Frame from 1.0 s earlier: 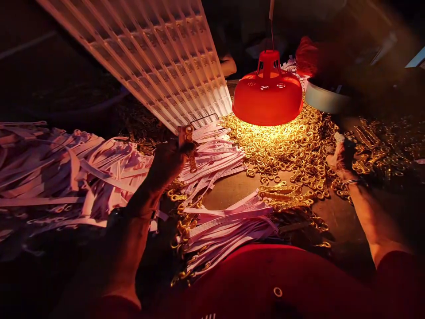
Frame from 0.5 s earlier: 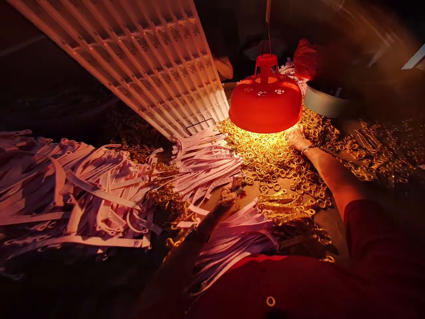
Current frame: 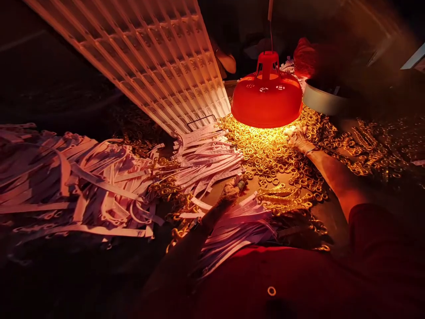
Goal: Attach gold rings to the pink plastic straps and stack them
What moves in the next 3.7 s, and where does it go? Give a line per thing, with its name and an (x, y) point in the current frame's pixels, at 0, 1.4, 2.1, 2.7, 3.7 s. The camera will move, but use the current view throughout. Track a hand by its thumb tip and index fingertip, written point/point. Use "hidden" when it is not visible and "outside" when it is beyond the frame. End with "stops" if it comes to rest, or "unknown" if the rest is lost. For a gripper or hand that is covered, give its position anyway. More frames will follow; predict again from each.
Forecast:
pink strap with gold clasp: (235, 185) (247, 182) (246, 181) (244, 175) (248, 178)
gold ring: hidden (267, 164) (254, 174) (259, 157) (255, 170)
left hand: (248, 183)/(247, 182) (254, 176)/(254, 181) (252, 178)/(251, 182) (255, 170)/(253, 175) (258, 174)/(257, 178)

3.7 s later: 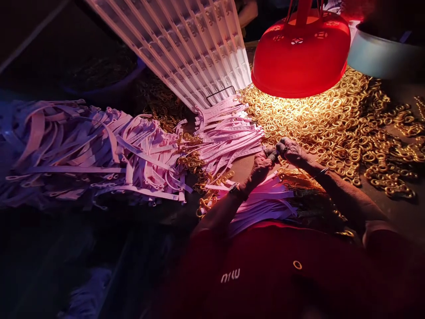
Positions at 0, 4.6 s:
left hand: (280, 153)/(278, 157) (250, 129)/(247, 126)
right hand: (276, 144)/(281, 150) (292, 154)/(288, 154)

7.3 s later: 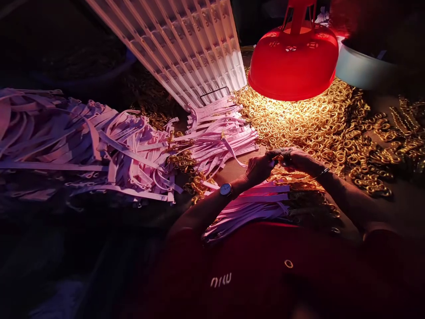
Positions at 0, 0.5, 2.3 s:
gold ring: (280, 158) (272, 156) (275, 149)
left hand: (274, 161)/(276, 154) (271, 160)/(267, 161) unknown
right hand: (280, 160)/(279, 158) (272, 152)/(278, 157) (274, 142)/(279, 148)

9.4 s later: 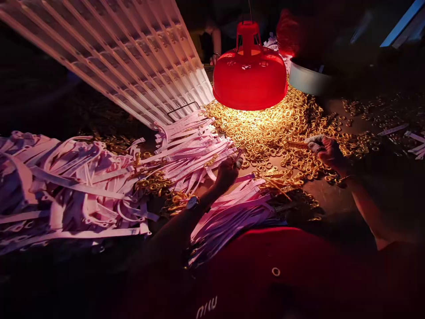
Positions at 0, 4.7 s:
left hand: (240, 162)/(239, 167) (250, 161)/(251, 164)
right hand: (309, 145)/(308, 145) (254, 155)/(257, 160)

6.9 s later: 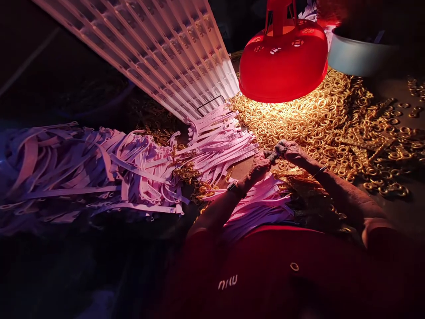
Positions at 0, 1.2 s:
pink strap with gold hook: (264, 161) (240, 194)
left hand: (277, 157)/(273, 159) (284, 192)/(280, 199)
right hand: (274, 146)/(280, 153) (275, 203)/(284, 203)

